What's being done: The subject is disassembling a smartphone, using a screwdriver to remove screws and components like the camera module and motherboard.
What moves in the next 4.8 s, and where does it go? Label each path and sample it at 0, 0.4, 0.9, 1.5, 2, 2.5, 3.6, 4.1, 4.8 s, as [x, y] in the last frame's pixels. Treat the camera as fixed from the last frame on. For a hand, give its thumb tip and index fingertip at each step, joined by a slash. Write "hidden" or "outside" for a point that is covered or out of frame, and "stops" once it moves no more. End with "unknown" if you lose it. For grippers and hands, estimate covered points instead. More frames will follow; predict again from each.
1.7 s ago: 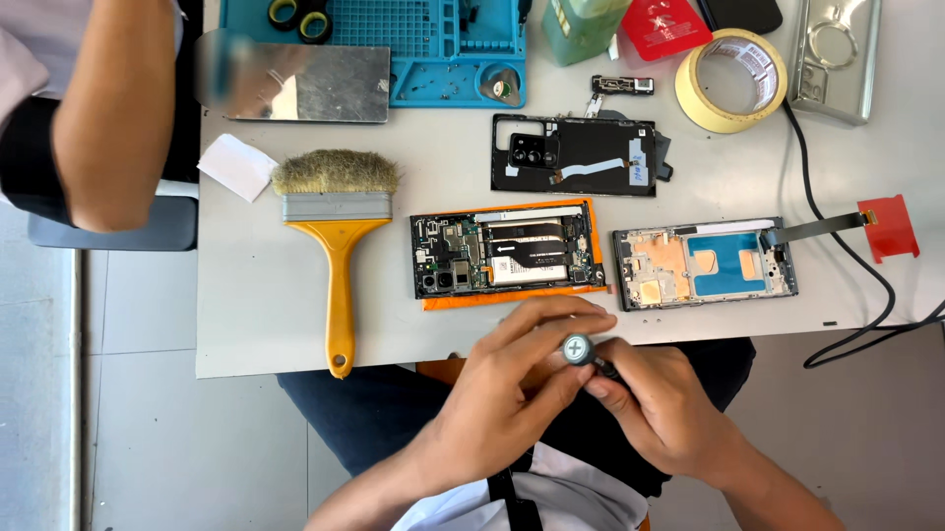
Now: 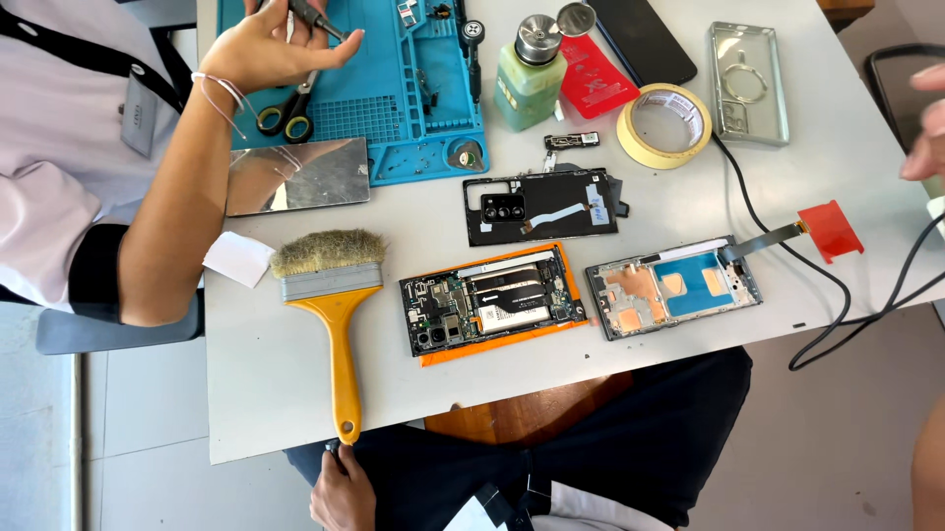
dark precision screwdriver: [334, 448] hidden hidden hidden [493, 451] [527, 434] [665, 327] [655, 326] [685, 256]
left hand: [340, 447]/[343, 470] [328, 448]/[347, 463] [326, 450]/[349, 464] [342, 442]/[369, 469] [496, 464]/[496, 472] [497, 460]/[511, 475] [555, 365]/[548, 375] [551, 362]/[546, 369] [544, 354]/[543, 361]

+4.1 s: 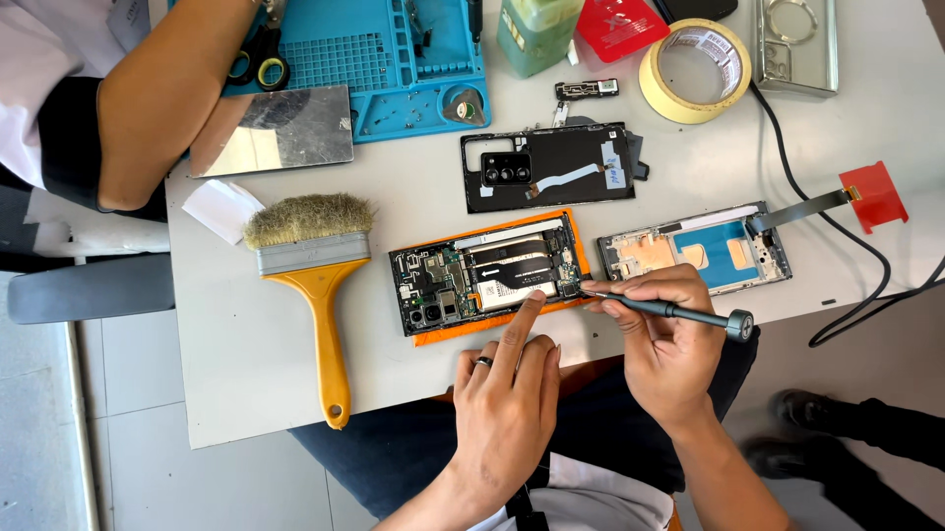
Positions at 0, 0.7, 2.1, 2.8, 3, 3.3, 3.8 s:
dark precision screwdriver: [672, 311] [716, 235] [398, 200] [388, 227] [391, 227] [382, 275] hidden
left hand: [553, 347]/[548, 354] [546, 339]/[544, 346] [430, 345]/[384, 248] [428, 344]/[384, 250] [431, 344]/[383, 249] [429, 346]/[387, 256] [427, 345]/[390, 268]
right hand: [615, 298]/[632, 296] [634, 252]/[655, 237] [369, 239]/[393, 140] [377, 263]/[374, 174] [377, 265]/[379, 173] [383, 277]/[372, 270] [387, 248]/[385, 283]

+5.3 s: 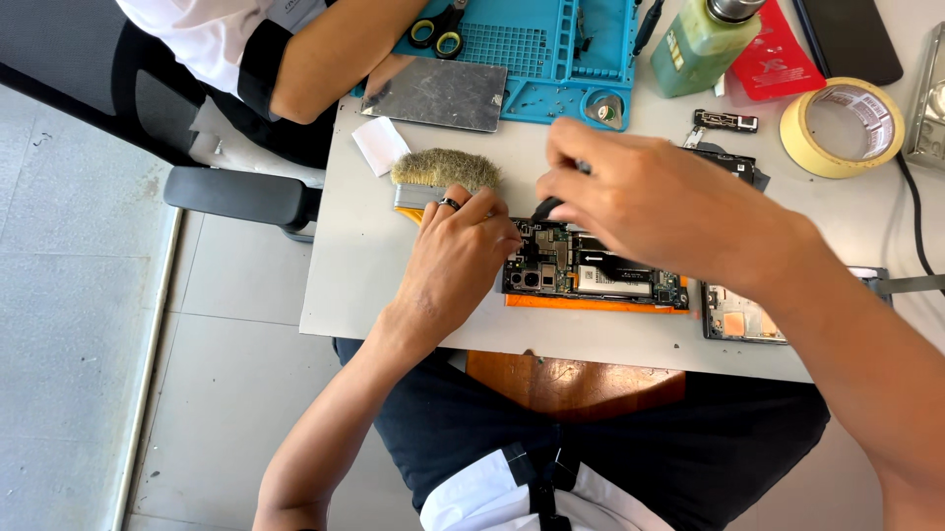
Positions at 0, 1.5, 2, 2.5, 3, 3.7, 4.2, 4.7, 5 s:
dark precision screwdriver: [549, 207] outside [813, 75] [825, 95] [817, 98] [565, 196] [554, 195] [533, 206] [527, 215]
left hand: [509, 234]/[501, 245] [492, 201]/[486, 194] [547, 87]/[546, 78] [536, 77]/[549, 66] [517, 87]/[551, 55] [498, 313]/[525, 206] [504, 304]/[535, 210] [505, 306]/[530, 210] [507, 308]/[525, 213]
right hand: [562, 209]/[568, 197] outside [837, 79]/[836, 60] [841, 99]/[841, 83] [829, 99]/[824, 89] [563, 202]/[554, 192] [555, 192]/[550, 187] [536, 207]/[562, 202] [568, 194]/[545, 206]

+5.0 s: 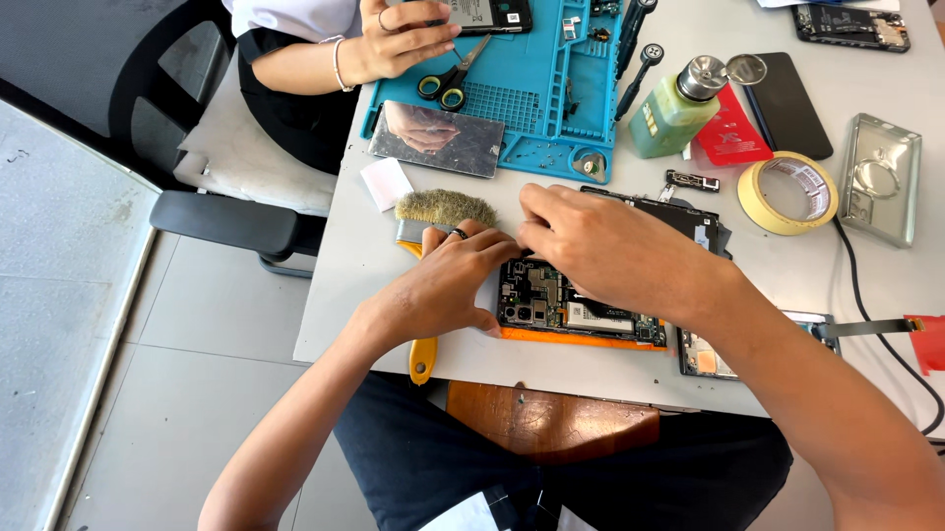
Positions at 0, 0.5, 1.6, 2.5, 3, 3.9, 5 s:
dark precision screwdriver: [527, 252] hidden [533, 245] [545, 229] [529, 235] stops
metal tweezers: hidden hidden hidden hidden hidden [462, 127] [799, 181]
left hand: [501, 340]/[521, 252] [502, 342]/[516, 257] [503, 336]/[517, 256] [515, 257]/[511, 258] [528, 260]/[530, 242] [533, 251]/[533, 245] [531, 251]/[538, 245]
right hand: [564, 235]/[544, 245] [518, 249]/[545, 231] [545, 242]/[567, 229] [541, 245]/[548, 247] [523, 246]/[546, 228] [483, 134]/[500, 138] [822, 205]/[826, 194]

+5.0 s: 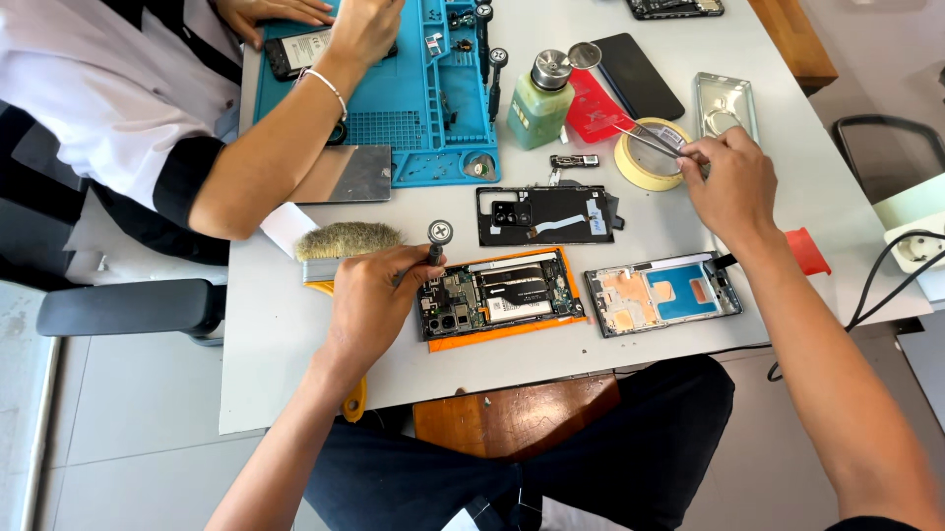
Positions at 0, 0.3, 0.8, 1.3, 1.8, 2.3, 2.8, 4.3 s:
dark precision screwdriver: [434, 251] [434, 250] [402, 271] [418, 272] [429, 252] [443, 241] [537, 243] [557, 253]
left hand: [434, 264]/[441, 257] [438, 262]/[439, 252] [430, 262]/[431, 260] [414, 278]/[416, 275] [421, 273]/[420, 275] [428, 271]/[419, 271] [393, 268]/[406, 277] [443, 360]/[430, 251]
right hand: [684, 159]/[684, 150] [527, 223]/[520, 191] [417, 233]/[406, 214] [443, 242]/[435, 259] [434, 257]/[453, 233] [454, 246]/[462, 232] [538, 255]/[529, 236] [556, 262]/[549, 244]

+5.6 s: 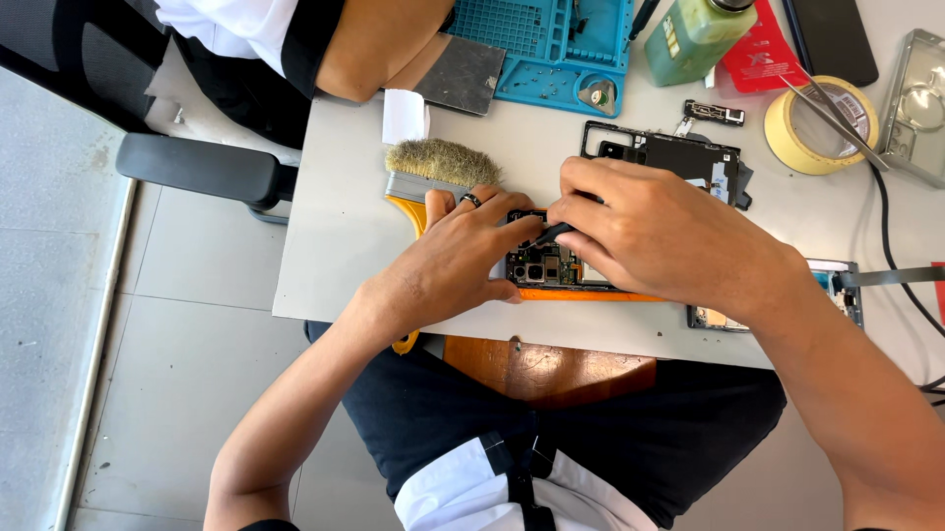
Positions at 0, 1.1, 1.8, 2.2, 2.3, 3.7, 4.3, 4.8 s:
dark precision screwdriver: [558, 232] hidden [558, 231] [578, 207] [558, 225] [628, 215] [622, 354] [592, 353]
left hand: [519, 300]/[540, 235] [520, 303]/[526, 227] [524, 300]/[521, 229] [519, 304]/[529, 221] [516, 303]/[531, 214] [509, 246]/[518, 256] [494, 236]/[511, 256] [502, 252]/[519, 251]
right hand: [564, 235]/[560, 222] [547, 242]/[600, 229] [558, 249]/[550, 206] [589, 229]/[564, 230] [558, 239]/[578, 201] [641, 224]/[633, 203] [621, 366]/[627, 353] [589, 363]/[586, 351]

